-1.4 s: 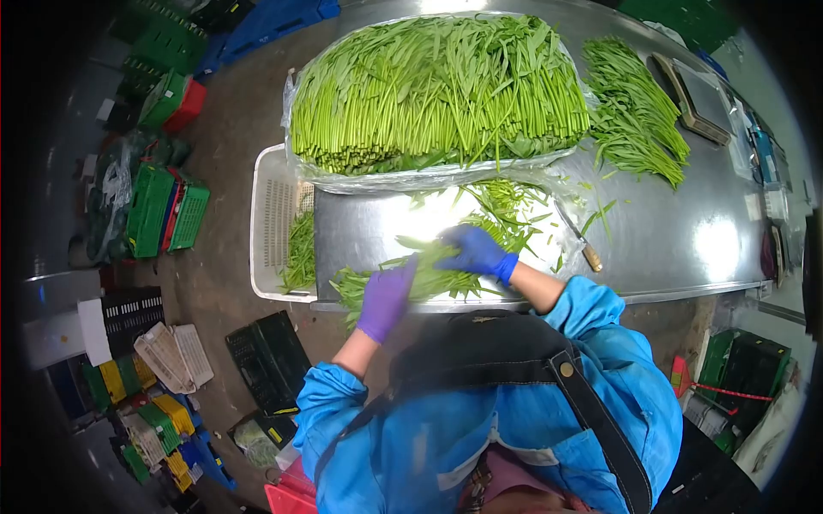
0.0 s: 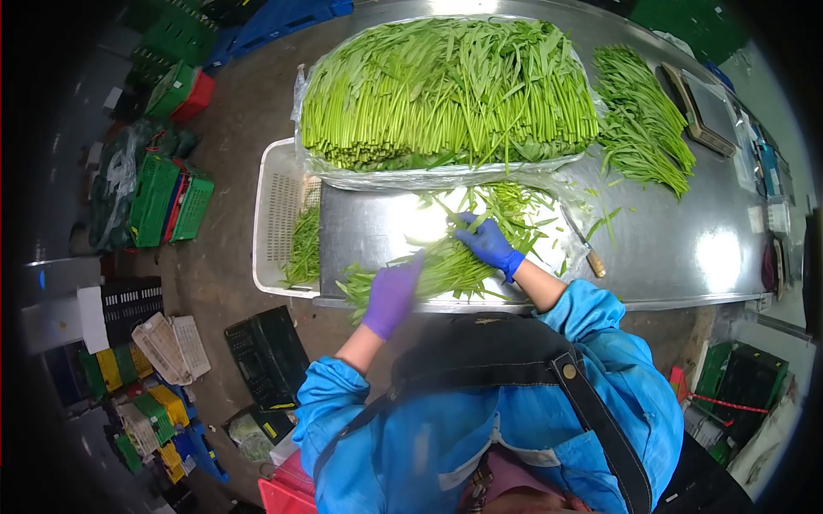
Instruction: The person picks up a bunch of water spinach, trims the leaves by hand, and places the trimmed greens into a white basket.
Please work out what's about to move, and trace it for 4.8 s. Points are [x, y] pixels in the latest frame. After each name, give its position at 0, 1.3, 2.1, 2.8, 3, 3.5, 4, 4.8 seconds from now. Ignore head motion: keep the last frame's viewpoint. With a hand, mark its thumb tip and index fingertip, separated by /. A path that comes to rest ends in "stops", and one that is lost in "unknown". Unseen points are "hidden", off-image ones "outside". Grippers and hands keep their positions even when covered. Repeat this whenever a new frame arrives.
pile of loose leaf trimmings: [513, 215] [513, 215] [513, 215] [518, 217] [534, 211] [540, 218] stops
left hand: [405, 288]/[421, 251] [405, 284]/[429, 252] [400, 289]/[424, 258] [410, 289]/[436, 271] [394, 291]/[417, 269] [392, 288]/[417, 261] stops
right hand: [453, 234]/[448, 222] [447, 259]/[440, 238] [484, 214]/[481, 207] [465, 230]/[467, 227] [529, 213]/[532, 210] [482, 243]/[485, 242] [448, 272]/[453, 237] [442, 269]/[446, 239]

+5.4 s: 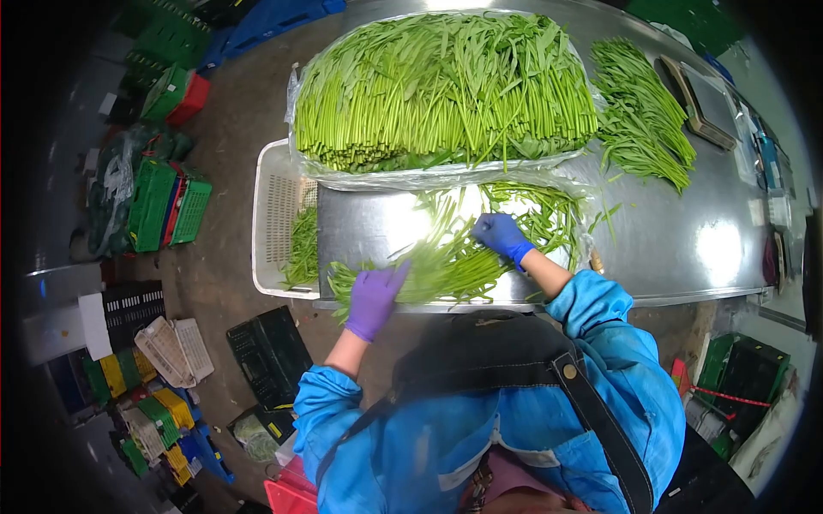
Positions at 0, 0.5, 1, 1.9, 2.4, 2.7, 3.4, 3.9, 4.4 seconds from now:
bunch of water spinach: [423, 275] [419, 276] [412, 286] [418, 269] [426, 268] [426, 265] [427, 268] [437, 264] [430, 274]
left hand: [386, 287]/[409, 260] [383, 289]/[404, 260] [398, 283]/[417, 262] [376, 284]/[390, 252] [392, 287]/[396, 254] [402, 281]/[399, 251] [411, 290]/[407, 256] [417, 290]/[403, 256] [409, 287]/[414, 253]
right hand: [473, 232]/[480, 230] [484, 223]/[486, 223] [448, 287]/[437, 272] [520, 234]/[522, 231] [482, 211]/[478, 209] [449, 266]/[449, 252] [443, 256]/[453, 252] [516, 207]/[519, 202] [444, 260]/[442, 251]

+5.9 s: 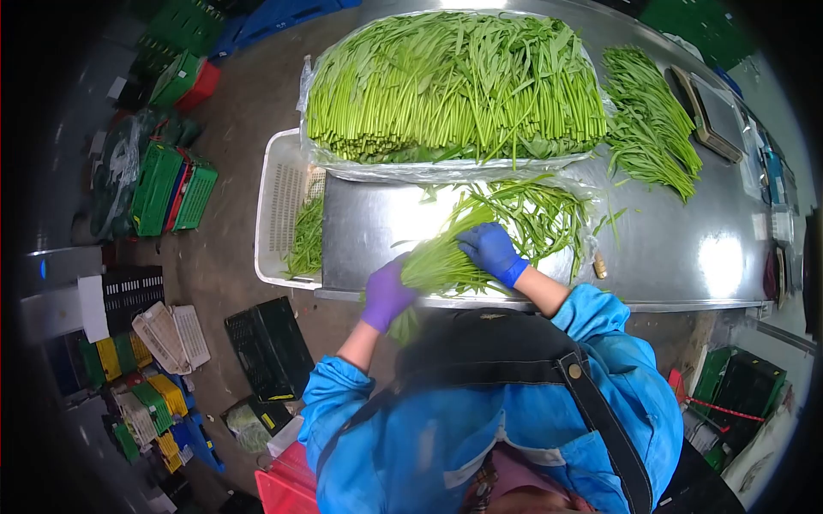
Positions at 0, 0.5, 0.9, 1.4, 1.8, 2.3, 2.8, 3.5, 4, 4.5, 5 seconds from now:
left hand: [417, 287]/[412, 251] [418, 281]/[413, 256] [413, 287]/[408, 256] [414, 288]/[410, 257] [421, 282]/[414, 257] [420, 282]/[411, 256] [418, 292]/[411, 257] [421, 293]/[413, 259] [423, 290]/[419, 261] [414, 289]/[409, 261] [410, 294]/[404, 273]
right hand: [464, 249]/[461, 236] [454, 258]/[448, 243] [486, 222]/[484, 218] [464, 236]/[466, 229] [475, 253]/[481, 242] [478, 235]/[474, 233] [445, 273]/[442, 262] [453, 270]/[451, 263] [445, 269]/[444, 258] [506, 217]/[506, 207] [479, 231]/[485, 229]

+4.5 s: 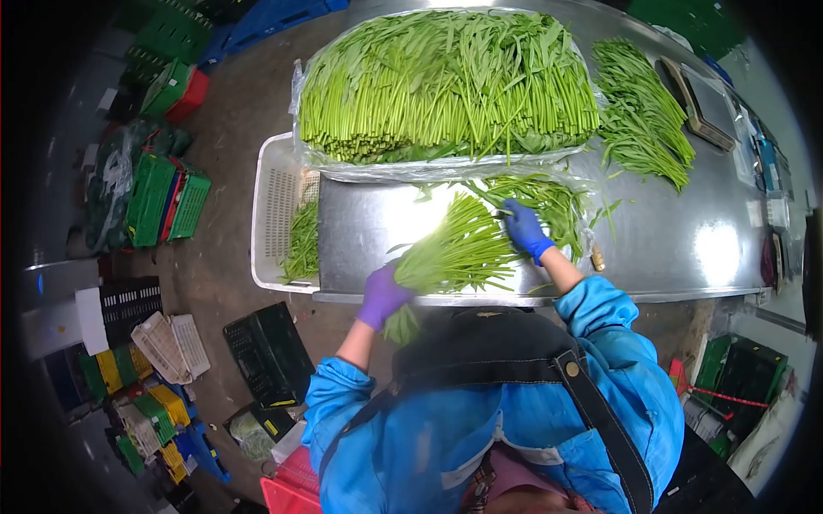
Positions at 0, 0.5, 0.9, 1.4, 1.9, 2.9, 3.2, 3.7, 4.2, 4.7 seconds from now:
bunch of water spinach: [437, 258] [436, 258] [403, 268] [429, 273] [442, 267] [455, 260] [452, 259] [453, 259] [447, 260] [447, 267]
left hand: [413, 288]/[407, 260] [409, 293]/[402, 273] [394, 305]/[407, 291] [418, 311]/[431, 304] [431, 306]/[446, 294] [433, 301]/[448, 298] [428, 308]/[445, 288] [428, 300]/[447, 287] [427, 302]/[439, 291] [445, 306]/[448, 285]
right hand: [502, 213]/[502, 203] [476, 228]/[482, 225] [509, 229]/[511, 223] [434, 270]/[438, 233] [449, 274]/[445, 244] [505, 224]/[518, 190] [532, 215]/[538, 193] [500, 245]/[509, 208] [503, 233]/[506, 200] [450, 273]/[444, 236]

